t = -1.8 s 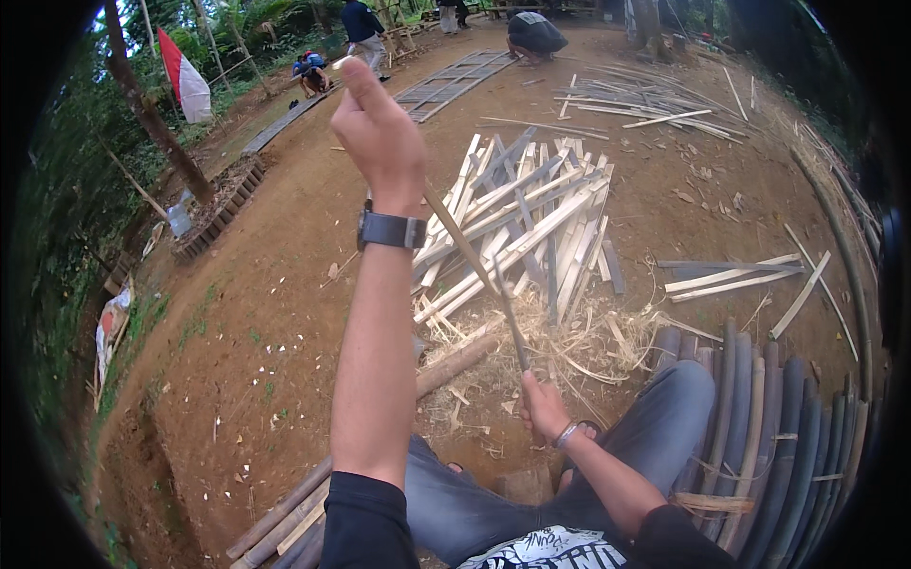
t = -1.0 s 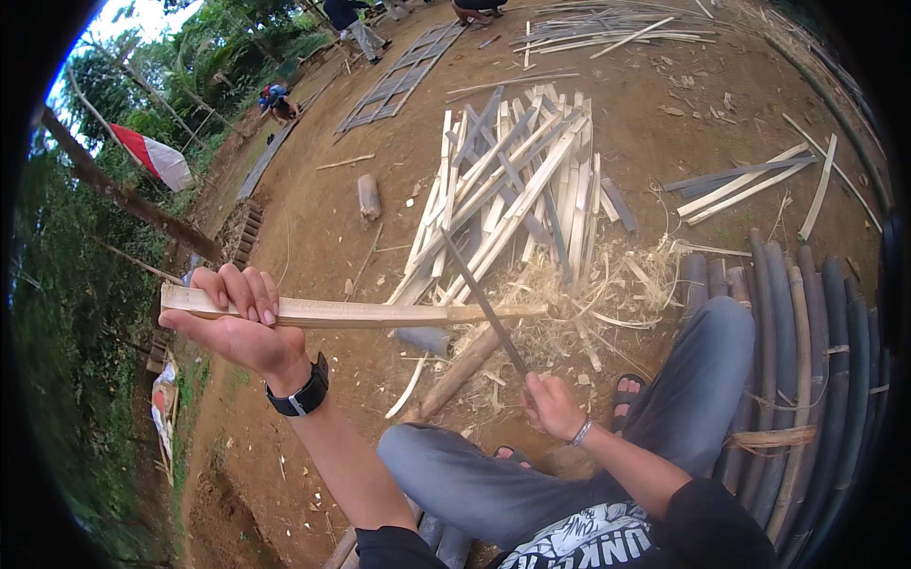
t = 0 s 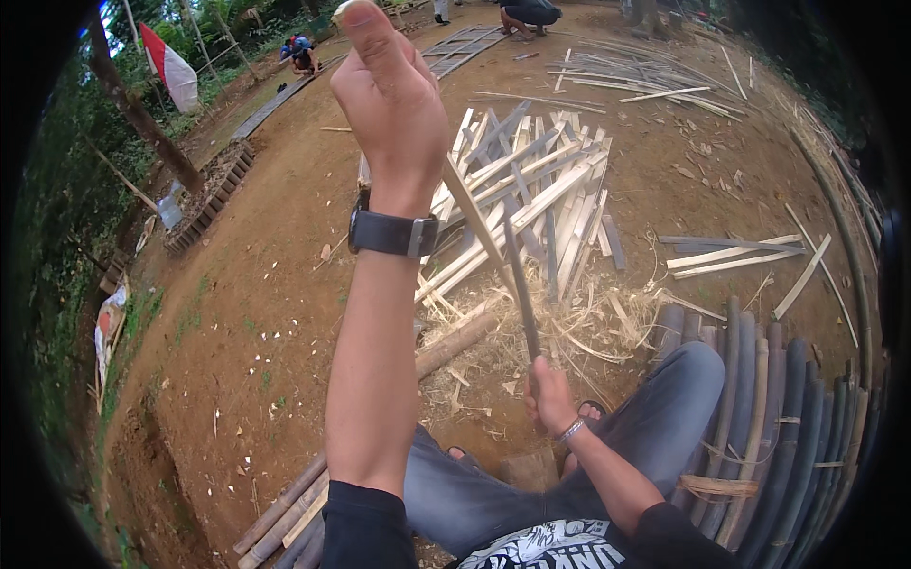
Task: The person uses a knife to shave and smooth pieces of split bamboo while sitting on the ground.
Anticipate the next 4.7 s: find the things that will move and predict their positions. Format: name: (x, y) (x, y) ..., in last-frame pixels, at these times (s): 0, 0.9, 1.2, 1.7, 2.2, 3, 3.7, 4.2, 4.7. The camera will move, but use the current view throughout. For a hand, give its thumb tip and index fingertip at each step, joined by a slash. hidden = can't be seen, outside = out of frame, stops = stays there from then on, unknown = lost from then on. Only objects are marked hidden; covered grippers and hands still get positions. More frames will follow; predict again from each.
long split bamboo strip: (454, 184) (463, 191) (457, 188) (471, 177) (480, 159) (479, 165) (448, 173) (435, 202) (453, 213)
machete with wooden handle: (524, 299) (566, 259) (737, 185) (706, 170) (594, 248) (525, 293) (849, 209) (795, 159) (842, 212)
left hand: (373, 19)/(405, 84) (382, 6)/(421, 78) (379, 1)/(414, 66) outside/(431, 51) (396, 1)/(419, 62) outside/(404, 62) (358, 15)/(389, 71) (350, 9)/(383, 71) outside/(420, 54)
right hand: (566, 350)/(544, 387) (592, 324)/(567, 363) (698, 291)/(637, 329) (664, 289)/(611, 329) (624, 332)/(583, 366) (560, 343)/(544, 382) (817, 269)/(747, 303) (768, 261)/(699, 298) (786, 274)/(715, 303)

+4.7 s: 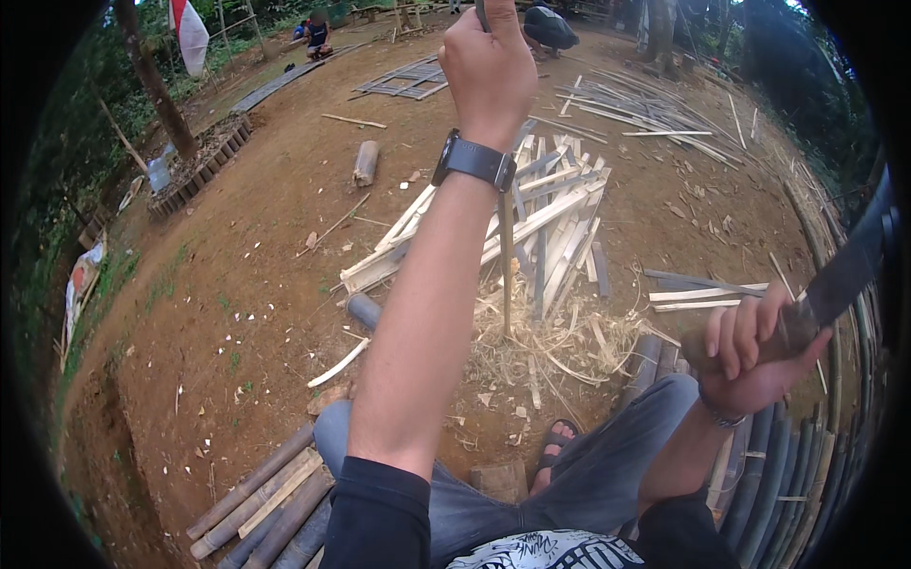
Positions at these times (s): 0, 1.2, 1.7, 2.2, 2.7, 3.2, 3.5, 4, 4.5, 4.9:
long split bamboo strip: (505, 206) (483, 179) (501, 197) (505, 203) (531, 208) (502, 158) (520, 165) (558, 171) (613, 218) (564, 227)
machete with wooden handle: (847, 270) (637, 223) (762, 235) (749, 253) (534, 315) (519, 306) (530, 310) (537, 310) (518, 338) (566, 275)
left hand: outside/(503, 44) outside/(455, 57) outside/(476, 46) outside/(488, 42) outside/(534, 35) outside/(474, 48) outside/(494, 54) outside/(535, 61) (592, 7)/(557, 95) (491, 12)/(495, 97)
right hand: (792, 315)/(732, 331) (626, 311)/(589, 347) (638, 318)/(598, 349) (635, 337)/(590, 367) (554, 353)/(545, 392) (536, 352)/(527, 388) (547, 352)/(547, 378) (547, 342)/(548, 376) (500, 391)/(506, 405) (538, 347)/(545, 367)

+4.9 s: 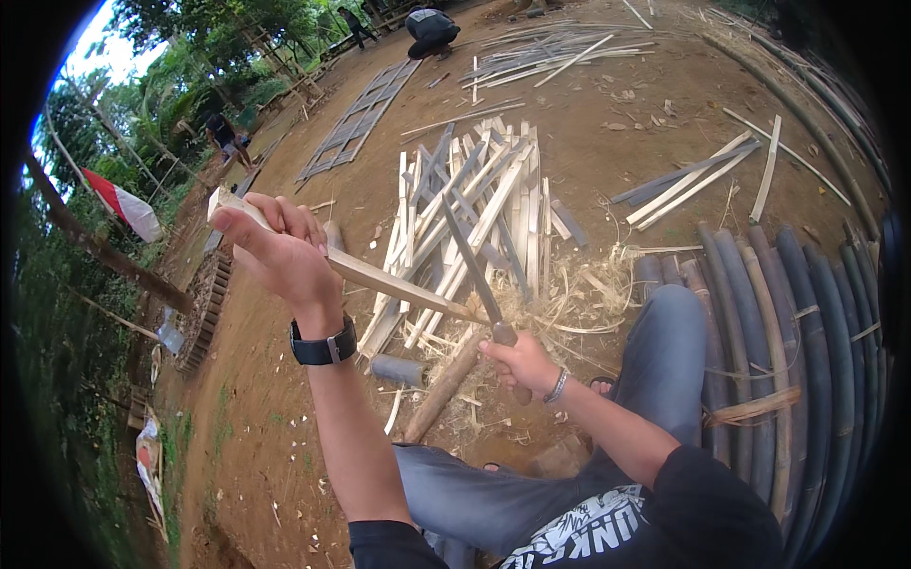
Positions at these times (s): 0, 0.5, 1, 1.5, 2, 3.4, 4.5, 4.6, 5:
long split bamboo strip: (367, 276) (371, 230) (390, 232) (369, 211) (364, 218) (402, 200) (408, 202) (415, 204) (430, 227)
machete with wooden handle: (475, 273) (520, 230) (518, 231) (475, 286) (475, 301) (499, 305) (503, 256) (531, 222) (566, 162)
left hand: (212, 214)/(275, 227) (274, 107)/(316, 145) (287, 68)/(328, 109) (280, 103)/(318, 137) (292, 142)/(326, 167) (324, 102)/(356, 140) (337, 96)/(366, 136) (343, 93)/(373, 134) (358, 87)/(386, 131)
right hand: (484, 344)/(500, 358) (530, 339)/(545, 344) (534, 322)/(550, 330) (495, 350)/(511, 367) (495, 352)/(512, 366) (520, 335)/(532, 358) (530, 322)/(537, 350) (563, 299)/(558, 338) (591, 250)/(567, 302)

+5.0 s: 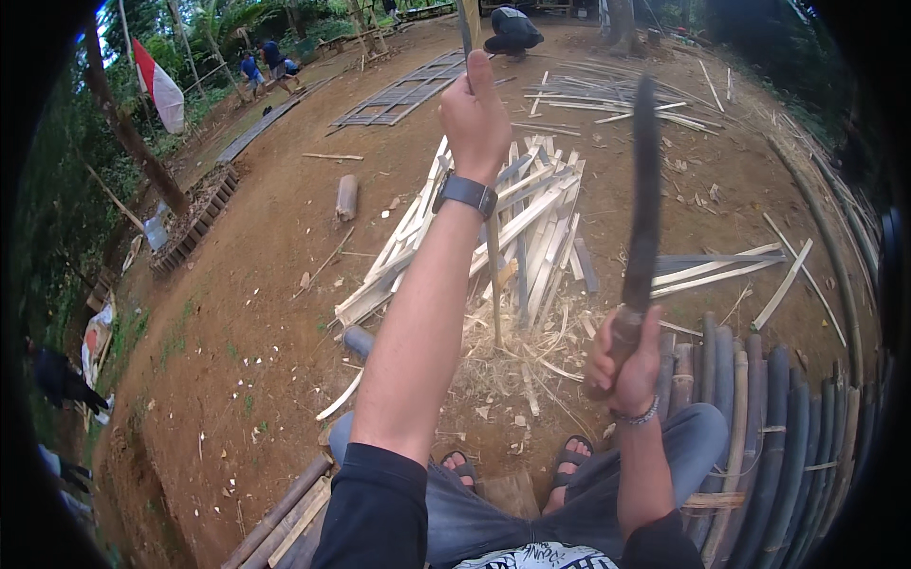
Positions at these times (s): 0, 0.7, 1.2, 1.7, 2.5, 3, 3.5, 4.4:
long split bamboo strip: (492, 230) (491, 227) (482, 204) (496, 184) (467, 222) (468, 228) (492, 240) (417, 267)
machete with wooden handle: (643, 220) (520, 330) (508, 318) (515, 283) (572, 301) (653, 201) (519, 324) (491, 364)
left hand: (483, 54)/(483, 112) (485, 43)/(497, 89) (450, 62)/(458, 118) (501, 74)/(503, 134) (421, 73)/(440, 129) (441, 59)/(453, 115) (490, 35)/(500, 84) (321, 201)/(381, 227)
right hand: (634, 314)/(591, 354) (521, 374)/(532, 391) (508, 384)/(517, 387) (511, 329)/(521, 338) (570, 357)/(577, 368) (630, 311)/(584, 335) (542, 355)/(537, 386) (487, 418)/(502, 435)

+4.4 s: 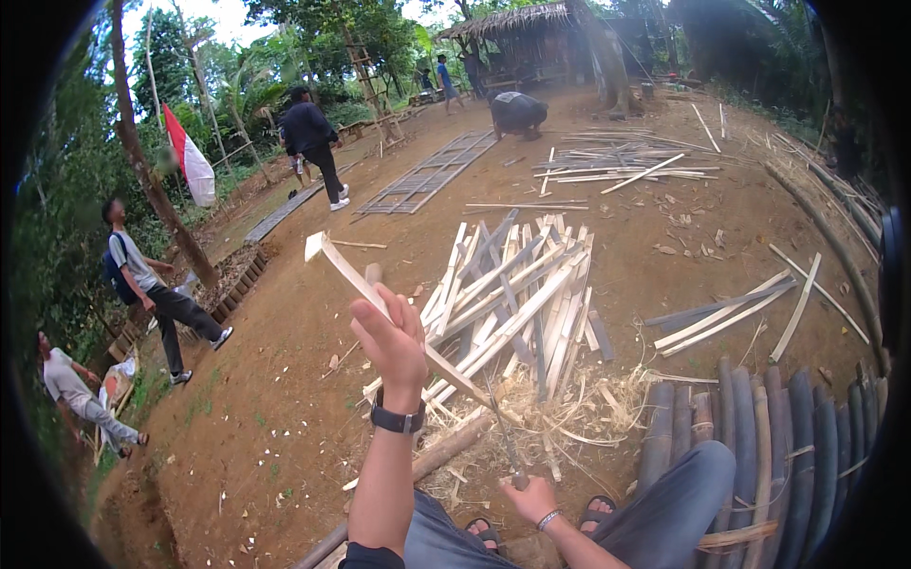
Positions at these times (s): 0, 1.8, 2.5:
long split bamboo strip: (424, 349) (470, 310) (452, 303)
machete with wooden handle: (505, 434) (547, 341) (694, 216)
left hand: (351, 301)/(396, 319) (462, 229)/(464, 270) (411, 195)/(429, 230)
right hand: (503, 482)/(518, 497) (549, 414)/(565, 431) (675, 328)/(619, 368)

